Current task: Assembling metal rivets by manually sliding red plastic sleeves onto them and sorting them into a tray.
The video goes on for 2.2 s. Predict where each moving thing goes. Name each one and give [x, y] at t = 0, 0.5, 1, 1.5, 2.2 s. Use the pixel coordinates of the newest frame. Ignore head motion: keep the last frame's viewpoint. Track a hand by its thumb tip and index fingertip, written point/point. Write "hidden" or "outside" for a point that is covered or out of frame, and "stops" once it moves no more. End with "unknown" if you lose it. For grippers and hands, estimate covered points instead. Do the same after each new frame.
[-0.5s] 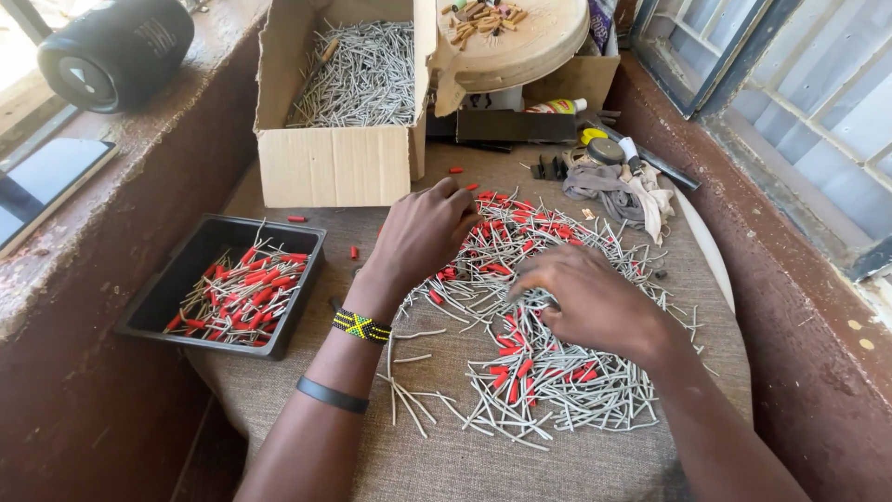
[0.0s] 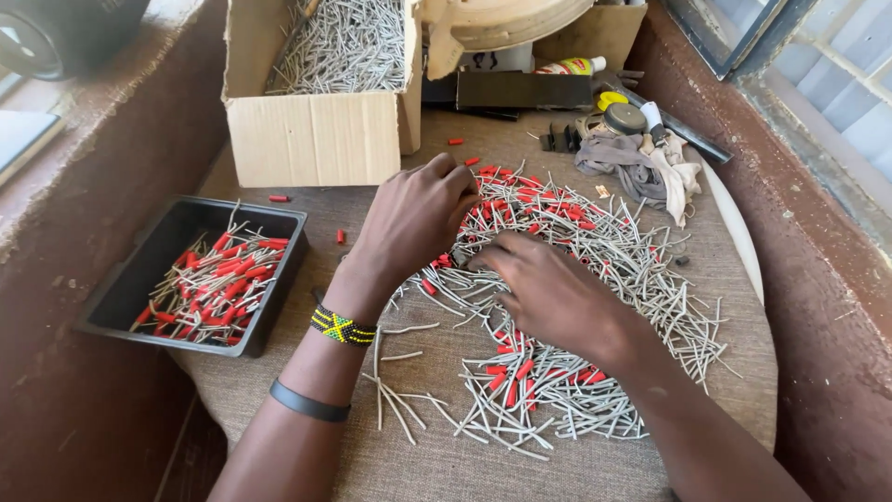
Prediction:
red plastic sleeve: hidden hidden [506, 176] [515, 180] [529, 207]
thin metal rivet: hidden hidden [534, 215] [549, 213] [575, 230]
left hand: [474, 204]/[464, 193] [480, 206]/[473, 200] [492, 176]/[495, 175] [505, 181]/[510, 175] [525, 199]/[532, 195]
right hand: [501, 295]/[480, 268] [490, 289]/[486, 280] [532, 220]/[516, 218] [553, 232]/[533, 217] [563, 226]/[549, 224]

